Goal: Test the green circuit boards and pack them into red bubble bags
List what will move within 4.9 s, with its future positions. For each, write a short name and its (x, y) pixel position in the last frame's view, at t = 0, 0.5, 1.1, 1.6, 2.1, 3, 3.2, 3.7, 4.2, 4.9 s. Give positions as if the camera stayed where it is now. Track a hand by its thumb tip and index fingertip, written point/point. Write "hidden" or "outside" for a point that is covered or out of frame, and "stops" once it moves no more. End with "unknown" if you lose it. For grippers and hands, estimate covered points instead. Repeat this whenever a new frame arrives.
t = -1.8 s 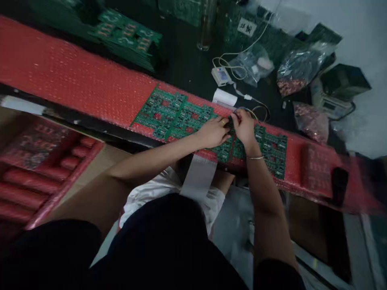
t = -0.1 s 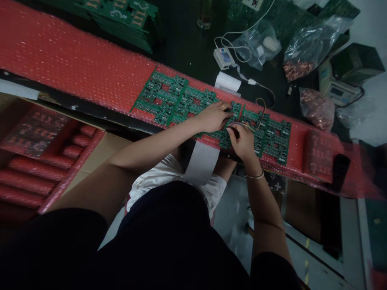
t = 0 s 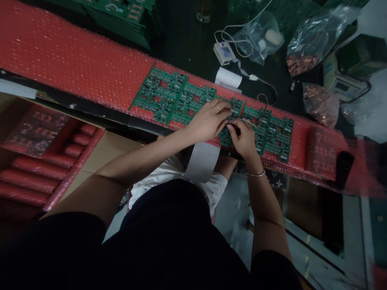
multicolored test probe cable: (248, 121) (248, 121) (248, 121) (249, 121) (237, 98) (230, 92) (231, 92) (230, 92) (239, 94) (240, 95)
left hand: (225, 123)/(231, 120) (207, 152)/(209, 151) (223, 137)/(223, 140) (224, 143)/(225, 138) (221, 145)/(224, 142) (216, 150)/(221, 145) (214, 155)/(215, 151) (211, 153)/(212, 154) (210, 106)/(214, 108) (216, 106)/(219, 109)
right hand: (228, 126)/(227, 127) (228, 125)/(228, 127) (228, 125)/(227, 127) (227, 125)/(227, 128) (222, 115)/(218, 115) (218, 117)/(216, 116) (219, 117)/(217, 117) (218, 117)/(217, 117) (225, 115)/(223, 115) (224, 115)/(224, 116)

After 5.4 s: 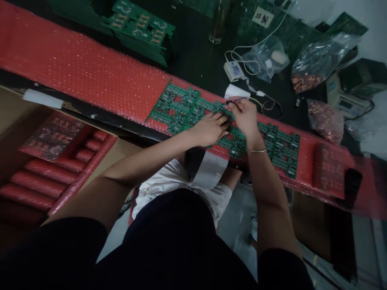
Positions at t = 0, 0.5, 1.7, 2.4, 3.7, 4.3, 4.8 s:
multicolored test probe cable: (249, 98) (238, 93) (237, 96) (239, 98) (227, 122) stops
left hand: (227, 133)/(230, 125) (215, 158)/(216, 154) (210, 114)/(213, 117) (214, 108)/(217, 110) (194, 141)/(201, 140) (225, 167)/(226, 165) (218, 158)/(219, 159)
right hand: (229, 102)/(228, 101) (217, 98)/(219, 100) (218, 99)/(219, 100) (219, 99)/(218, 101) (207, 129)/(208, 130) stops

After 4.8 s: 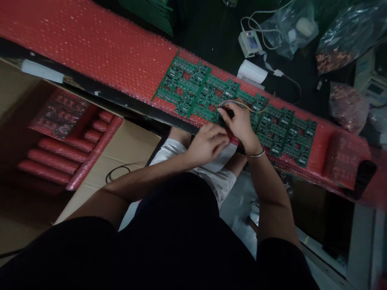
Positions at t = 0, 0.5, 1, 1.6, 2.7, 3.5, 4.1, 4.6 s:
multicolored test probe cable: (242, 103) (241, 103) (241, 103) (227, 80) (224, 75) (223, 74) (234, 66) (236, 69)
left hand: (227, 142)/(228, 143) (213, 121)/(213, 124) (216, 129)/(217, 122) (213, 131)/(216, 126) (214, 145)/(219, 140) (213, 145)/(216, 143) (201, 108)/(203, 111) (208, 88)/(210, 93)
right hand: (218, 109)/(218, 110) (219, 109)/(219, 110) (219, 109)/(219, 111) (210, 98)/(207, 100) (208, 99)/(206, 96) (208, 99)/(206, 96) (218, 93)/(216, 91) (218, 94)/(216, 93)

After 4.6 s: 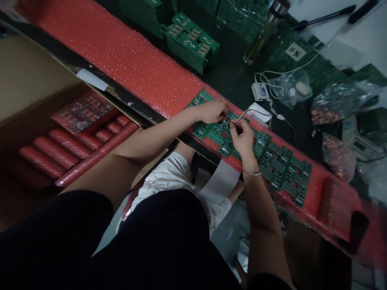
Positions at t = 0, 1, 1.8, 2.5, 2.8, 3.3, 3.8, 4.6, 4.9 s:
multicolored test probe cable: (250, 110) (257, 107) (240, 94) (240, 96) (240, 96) (239, 98) (239, 98) (223, 115) (221, 115)
left hand: (223, 119)/(223, 122) (223, 128)/(224, 125) (212, 135)/(210, 116) (222, 167)/(224, 169) (223, 169)/(224, 172) (213, 105)/(213, 109) (213, 106)/(218, 107) (197, 106)/(208, 101) (191, 112)/(200, 107)
right hand: (232, 125)/(230, 124) (238, 115)/(239, 117) (218, 96)/(220, 99) (222, 97)/(221, 99) (222, 97)/(220, 100) (218, 97)/(220, 98) (219, 97)/(219, 99) (204, 118)/(205, 119) (203, 121)/(204, 121)

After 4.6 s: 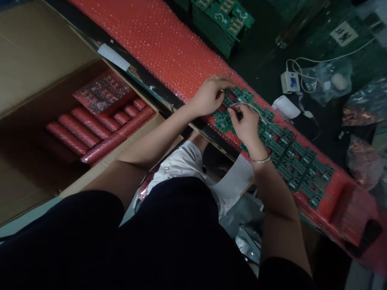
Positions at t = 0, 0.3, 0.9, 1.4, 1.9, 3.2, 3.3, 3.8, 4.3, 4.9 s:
multicolored test probe cable: (251, 106) (249, 107) (253, 109) (253, 108) (253, 108) (258, 108) (258, 108) (253, 91) (243, 84) (242, 80)
left hand: (224, 94)/(236, 89) (218, 101)/(227, 96) (241, 166)/(242, 163) (241, 165)/(243, 162) (237, 163)/(242, 164) (221, 118)/(220, 123) (220, 119)/(222, 120) (219, 130)/(223, 126) (221, 134)/(226, 126) (224, 137)/(228, 129)
right hand: (229, 109)/(229, 110) (229, 111)/(228, 111) (229, 110)/(228, 109) (228, 110)/(227, 109) (228, 110)/(227, 109) (234, 108)/(233, 110) (234, 108)/(233, 110) (227, 98)/(226, 100) (222, 98)/(218, 98) (219, 96)/(222, 96)

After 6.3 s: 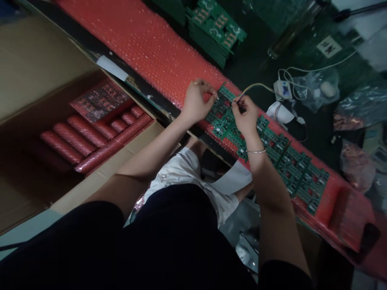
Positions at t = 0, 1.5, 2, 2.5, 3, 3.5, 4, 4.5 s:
multicolored test probe cable: (254, 85) (256, 92) (264, 83) (273, 74) stops
red bubble-wrapped bundle of circuit boards: (348, 217) (348, 217) (348, 217) (372, 218) (364, 219) (376, 218) (360, 199) (336, 196)
left hand: (216, 95)/(216, 98) (220, 103)/(222, 99) (230, 109)/(229, 99) (303, 191)/(305, 180) (340, 232)/(335, 214) (311, 208)/(320, 188) (321, 192)/(325, 180) (318, 205)/(314, 189)

